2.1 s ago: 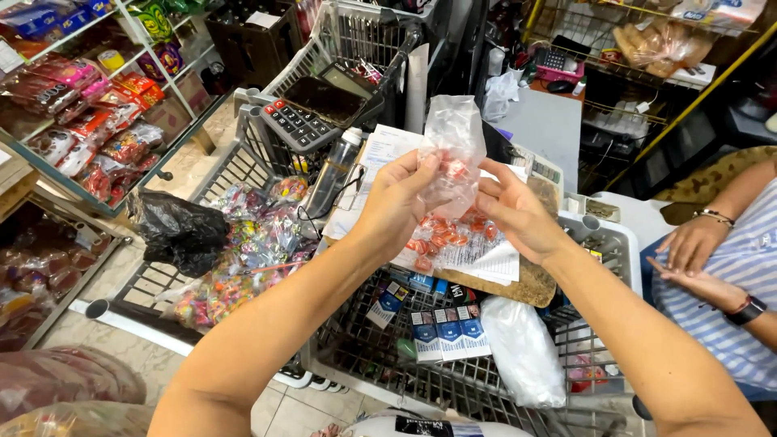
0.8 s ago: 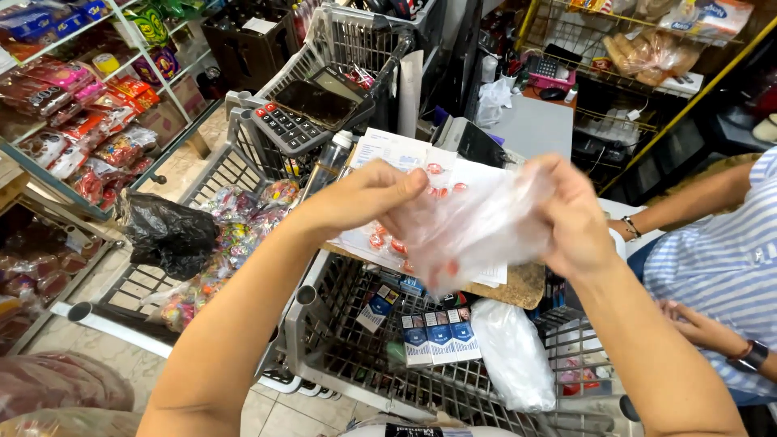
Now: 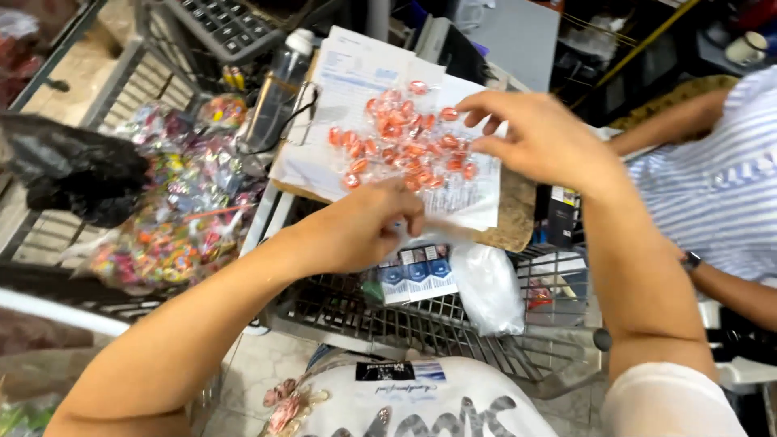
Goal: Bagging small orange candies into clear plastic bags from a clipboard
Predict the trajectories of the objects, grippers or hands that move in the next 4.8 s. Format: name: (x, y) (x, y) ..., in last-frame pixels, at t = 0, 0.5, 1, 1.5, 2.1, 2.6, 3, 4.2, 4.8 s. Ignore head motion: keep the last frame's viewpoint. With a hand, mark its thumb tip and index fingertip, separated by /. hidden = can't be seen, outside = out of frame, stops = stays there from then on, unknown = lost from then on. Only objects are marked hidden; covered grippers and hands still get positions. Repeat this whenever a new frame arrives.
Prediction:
clear plastic bag: (419, 240) (414, 248) (417, 268) (394, 253) (429, 238) (419, 248) (414, 249) (406, 252) (408, 261)
bunch of orange wrapped candies: hidden (475, 141) (479, 152) (420, 215) hidden hidden hidden hidden hidden
bunch of orange wrapped candies: hidden hidden hidden hidden (474, 164) (477, 162) (486, 204) hidden hidden
left hand: (388, 235)/(408, 241) (391, 241)/(398, 236) (404, 246)/(407, 242) (412, 246)/(433, 199) (407, 249)/(435, 202) (408, 257)/(430, 218) (421, 261)/(438, 205) (418, 257)/(441, 208) (417, 271)/(443, 223)
right hand: (471, 151)/(457, 114) (478, 139)/(463, 134) (479, 141)/(469, 131) (437, 212)/(417, 197) (473, 176)/(467, 150) (473, 173)/(472, 162) (466, 220)/(470, 211) (448, 191)/(420, 173) (421, 128)/(406, 114)

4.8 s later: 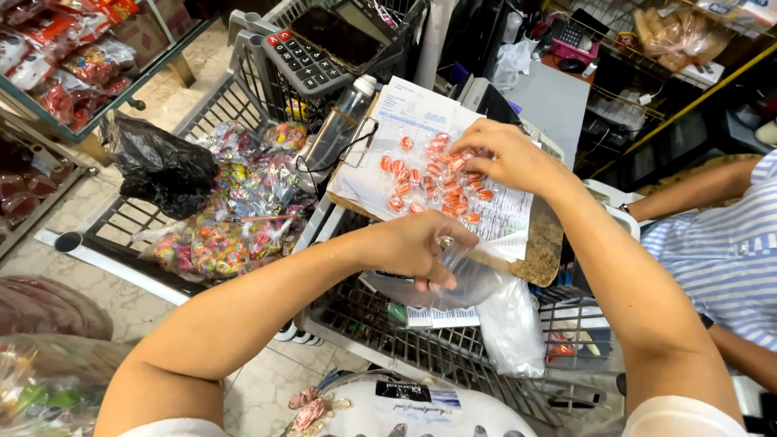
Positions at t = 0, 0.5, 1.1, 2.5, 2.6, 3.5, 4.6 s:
clear plastic bag: (443, 277) (440, 277) (437, 268) (456, 294) (456, 294) (439, 269) (453, 289)
bunch of orange wrapped candies: (459, 161) (484, 189) (474, 239) hidden hidden hidden hidden
bunch of orange wrapped candies: hidden hidden hidden (488, 170) (487, 172) (487, 224) hidden
left hand: (451, 285)/(477, 247) (457, 271)/(478, 230) (458, 253)/(475, 217) (454, 296)/(474, 263) (454, 296)/(475, 263) (451, 265)/(467, 230) (450, 291)/(473, 260)
right hand: (462, 166)/(451, 153) (487, 190)/(480, 169) (473, 255)/(446, 216) (486, 177)/(485, 167) (491, 176)/(492, 172) (493, 212)/(487, 215) (489, 202)/(480, 195)

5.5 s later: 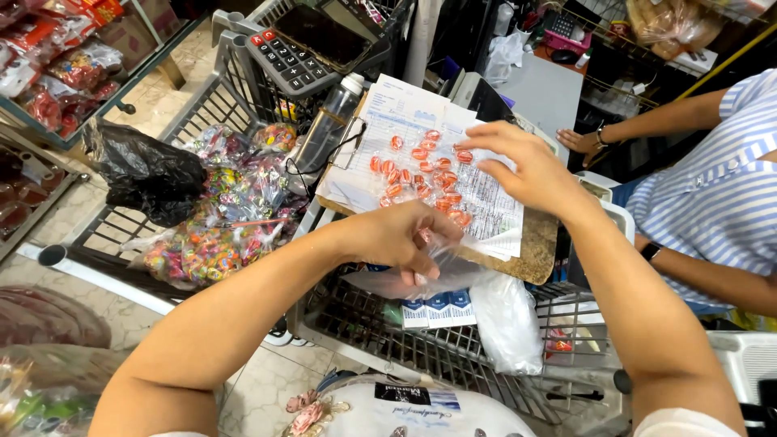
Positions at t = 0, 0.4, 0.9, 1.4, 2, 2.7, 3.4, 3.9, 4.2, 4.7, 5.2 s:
clear plastic bag: (425, 277) (434, 288) (435, 290) (433, 298) (438, 294) (435, 288) (436, 292) (433, 380) (357, 410) outside outside
bunch of orange wrapped candies: (464, 154) (492, 162) hidden hidden hidden hidden hidden hidden hidden hidden hidden
bunch of orange wrapped candies: (426, 144) (426, 144) (426, 144) (437, 151) (494, 162) (490, 246) hidden hidden hidden hidden hidden
left hand: (432, 273)/(458, 243) (432, 277)/(458, 246) (432, 290)/(458, 261) (433, 298)/(459, 269) (436, 294)/(461, 265) (445, 284)/(468, 253) (410, 240)/(444, 257) (417, 372)/(430, 385) (308, 399)/outside outside outside
right hand: (479, 168)/(461, 149) (473, 178)/(482, 170) (457, 191)/(437, 182) (451, 166)/(446, 155) (489, 177)/(484, 160) (476, 270)/(459, 260) (496, 308)/(478, 303) (444, 384)/(462, 382) outside outside outside

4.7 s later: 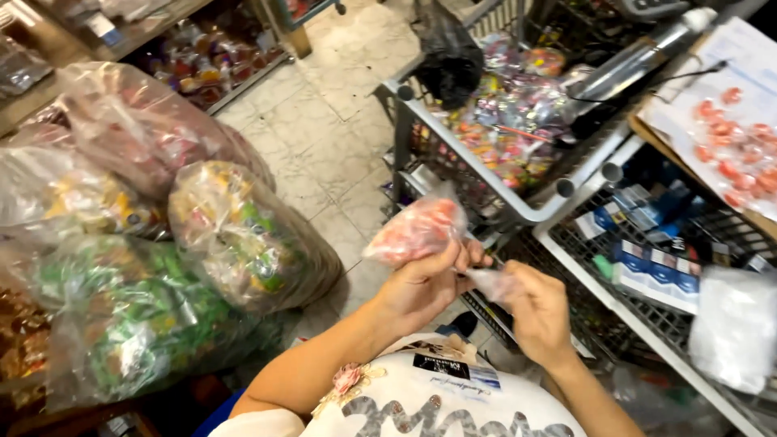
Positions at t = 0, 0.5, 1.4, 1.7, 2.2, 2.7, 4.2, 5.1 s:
clear plastic bag: (419, 231) (404, 250) (422, 338) (424, 339) (427, 315) (442, 305) (590, 234) (590, 234)
white bundle of plastic bags: (736, 330) (736, 330) (736, 330) (736, 330) (736, 330) (736, 330) (764, 312) outside
left hand: (457, 245)/(461, 268) (431, 274)/(438, 282) (420, 317)/(433, 313) (418, 310)/(422, 309) (426, 300)/(424, 303) (468, 311)/(468, 292) (723, 363)/(745, 319) outside
right hand: (506, 280)/(505, 301) (456, 304)/(450, 290) (432, 313)/(438, 305) (423, 320)/(443, 306) (430, 302)/(432, 301) (480, 288)/(475, 293) outside outside

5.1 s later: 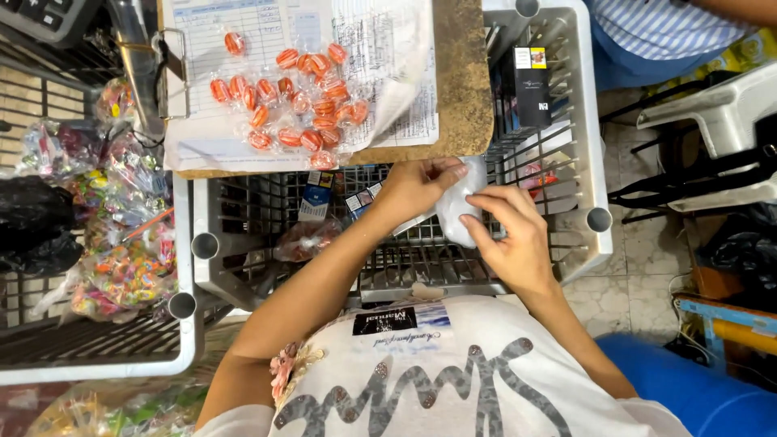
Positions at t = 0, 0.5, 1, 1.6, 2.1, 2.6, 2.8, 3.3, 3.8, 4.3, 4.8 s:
clear plastic bag: hidden hidden (489, 212) (481, 212) (512, 226) (417, 272) (376, 217) (229, 75) (222, 1) (239, 6) (229, 23)
left hand: (458, 175)/(461, 171) (463, 185)/(482, 174) (482, 222)/(475, 217) (482, 218)/(480, 207) (463, 216)/(460, 203) (429, 247)/(430, 132) (369, 176)/(351, 102) (172, 53)/(161, 56) (121, 42)/outside (143, 40)/outside (278, 112)/(203, 117)
right hand: (465, 213)/(469, 199) (481, 204)/(478, 207) (516, 193)/(509, 196) (496, 198)/(486, 200) (602, 187)/(588, 187) (423, 193)/(407, 189) (378, 157)/(373, 91) (316, 132)/(292, 100) outside (356, 23)/outside (297, 111)/(294, 61)

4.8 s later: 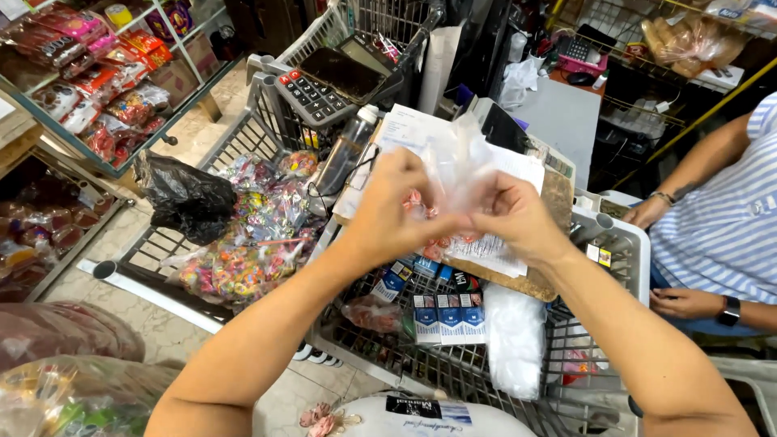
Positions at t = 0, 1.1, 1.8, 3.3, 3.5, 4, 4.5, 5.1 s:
clear plastic bag: (455, 170) (450, 384) (443, 286) (445, 287) (453, 264) (435, 202) (423, 185) (466, 198)
bunch of orange wrapped candies: hidden (462, 211) (476, 236) hidden hidden hidden hidden hidden
left hand: (462, 219)/(419, 204) (458, 347)/(457, 362) (460, 271)/(473, 241) (460, 279)/(482, 248) (449, 261)/(472, 213) (418, 207)/(436, 143) (417, 190)/(412, 125) (455, 206)/(457, 124)
right hand: (457, 223)/(469, 198) (478, 203)/(447, 202) (475, 242)/(467, 229) (476, 271)/(461, 263) (500, 302)/(485, 282) (398, 285)/(383, 285) (390, 276)/(380, 278) (445, 282)/(433, 264)

